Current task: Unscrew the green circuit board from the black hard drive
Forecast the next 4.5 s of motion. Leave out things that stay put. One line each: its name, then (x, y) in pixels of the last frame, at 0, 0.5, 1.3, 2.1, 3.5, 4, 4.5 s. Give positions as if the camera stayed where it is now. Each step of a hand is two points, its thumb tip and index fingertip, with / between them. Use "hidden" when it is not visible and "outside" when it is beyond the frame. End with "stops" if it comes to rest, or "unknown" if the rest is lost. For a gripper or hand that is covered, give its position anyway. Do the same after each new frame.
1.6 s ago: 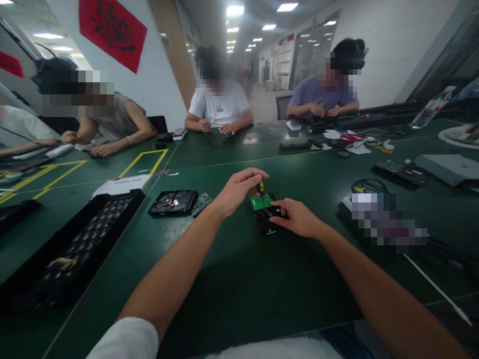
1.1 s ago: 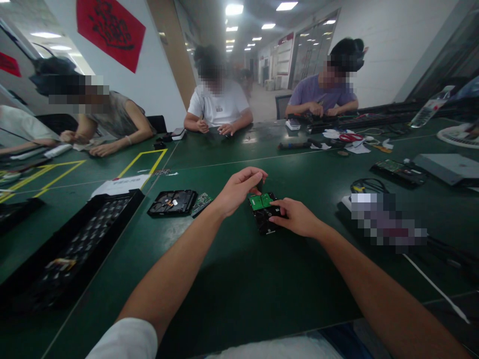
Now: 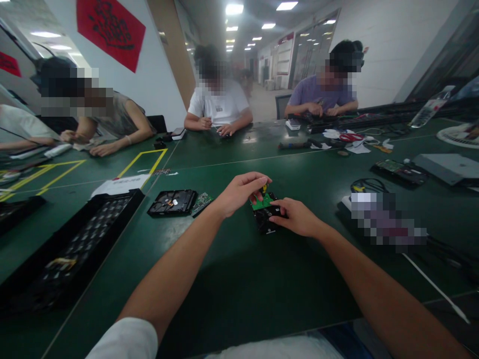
left hand: (270, 179)/(271, 184) (268, 176)/(270, 181) (270, 178)/(266, 184) (269, 178)/(269, 183) (268, 179)/(267, 182) (264, 178)/(262, 178) (262, 179)/(267, 182)

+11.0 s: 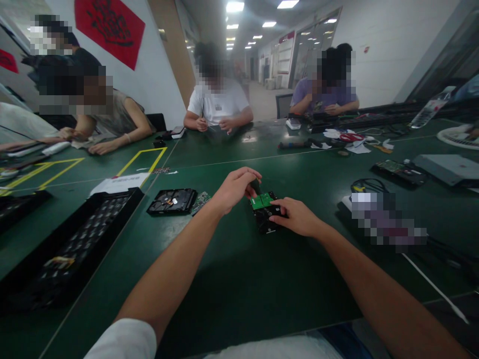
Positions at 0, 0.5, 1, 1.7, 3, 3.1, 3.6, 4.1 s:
left hand: (255, 176)/(262, 178) (256, 175)/(262, 178) (265, 178)/(266, 180) (267, 177)/(265, 178) stops

